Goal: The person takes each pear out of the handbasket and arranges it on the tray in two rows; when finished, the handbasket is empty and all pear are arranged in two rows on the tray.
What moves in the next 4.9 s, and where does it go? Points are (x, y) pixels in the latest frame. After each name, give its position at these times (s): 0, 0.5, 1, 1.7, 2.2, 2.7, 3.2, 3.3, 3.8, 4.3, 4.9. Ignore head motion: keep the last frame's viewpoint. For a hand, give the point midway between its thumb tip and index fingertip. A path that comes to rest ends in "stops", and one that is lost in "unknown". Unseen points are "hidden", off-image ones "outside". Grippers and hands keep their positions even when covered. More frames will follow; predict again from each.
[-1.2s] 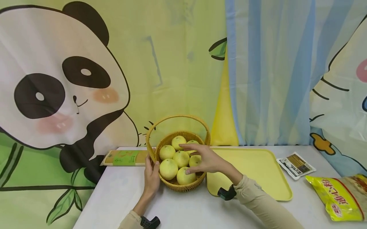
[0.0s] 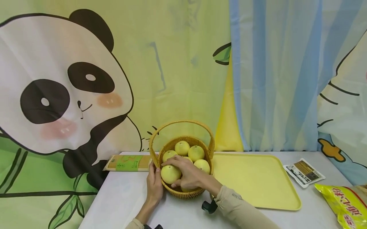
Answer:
yellow-green pear: (170, 174) (186, 164) (208, 158) (230, 150) (224, 155) (221, 156) stops
right hand: (165, 176) (181, 165) (204, 158) (226, 148) (221, 153) (218, 154) (218, 153) (217, 153) (217, 153) (217, 152) (221, 142)

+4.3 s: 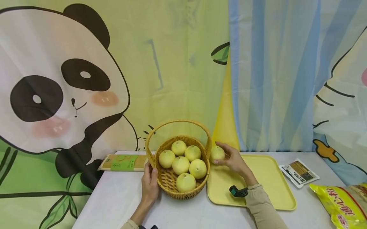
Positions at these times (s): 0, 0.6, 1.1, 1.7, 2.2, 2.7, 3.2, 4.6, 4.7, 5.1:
yellow-green pear: (186, 183) (186, 183) (186, 183) (185, 183) (183, 183) (181, 183) (179, 182) (232, 152) (238, 149) (241, 150)
right hand: (214, 152) (218, 142) (189, 163) (180, 182) (178, 187) (175, 187) (173, 184) (227, 150) (233, 147) (237, 147)

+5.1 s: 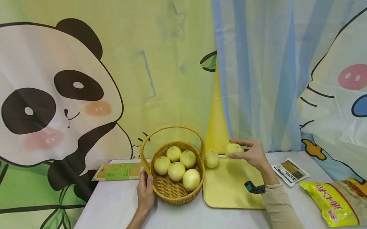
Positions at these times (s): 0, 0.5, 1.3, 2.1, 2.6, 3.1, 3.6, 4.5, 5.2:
yellow-green pear: (234, 152) (231, 158) (228, 158) stops
yellow-green pear: (192, 179) (192, 179) (192, 179) (192, 179) (192, 179) (192, 179) (192, 178) (191, 179) (186, 171)
right hand: (230, 149) (226, 155) (224, 154) (224, 152) (215, 154) (186, 173) (183, 179) (185, 181) (178, 170)

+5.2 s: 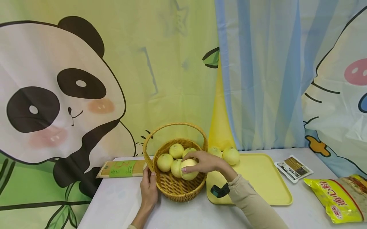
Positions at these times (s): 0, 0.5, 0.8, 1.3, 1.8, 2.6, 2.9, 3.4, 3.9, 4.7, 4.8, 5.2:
yellow-green pear: (189, 169) (195, 165) (199, 166) (220, 154) (248, 148) (249, 153) (248, 155) (249, 156) (249, 155) stops
right hand: (181, 168) (188, 165) (195, 164) (217, 151) (246, 144) (247, 148) (246, 150) (248, 149) (248, 149) (249, 148) (248, 148) (247, 142)

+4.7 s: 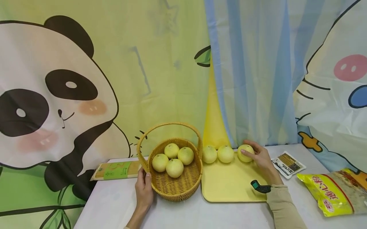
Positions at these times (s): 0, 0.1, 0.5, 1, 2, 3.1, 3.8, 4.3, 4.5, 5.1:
yellow-green pear: (174, 168) (174, 168) (174, 168) (174, 168) (174, 167) (173, 170) (172, 173) (183, 169) (191, 168) (216, 159)
right hand: (243, 146) (242, 146) (242, 140) (215, 144) (170, 163) (167, 173) (164, 176) (175, 169) (184, 168) (212, 157)

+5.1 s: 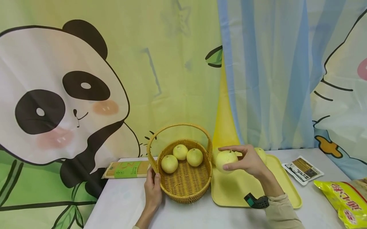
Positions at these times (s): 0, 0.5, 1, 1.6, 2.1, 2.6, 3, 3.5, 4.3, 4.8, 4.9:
yellow-green pear: (227, 162) (270, 148) (282, 152) (274, 157) stops
right hand: (222, 159) (267, 143) (280, 146) (271, 150) (269, 151) (268, 150) (265, 146) (215, 156) (167, 164) (164, 171) (164, 173)

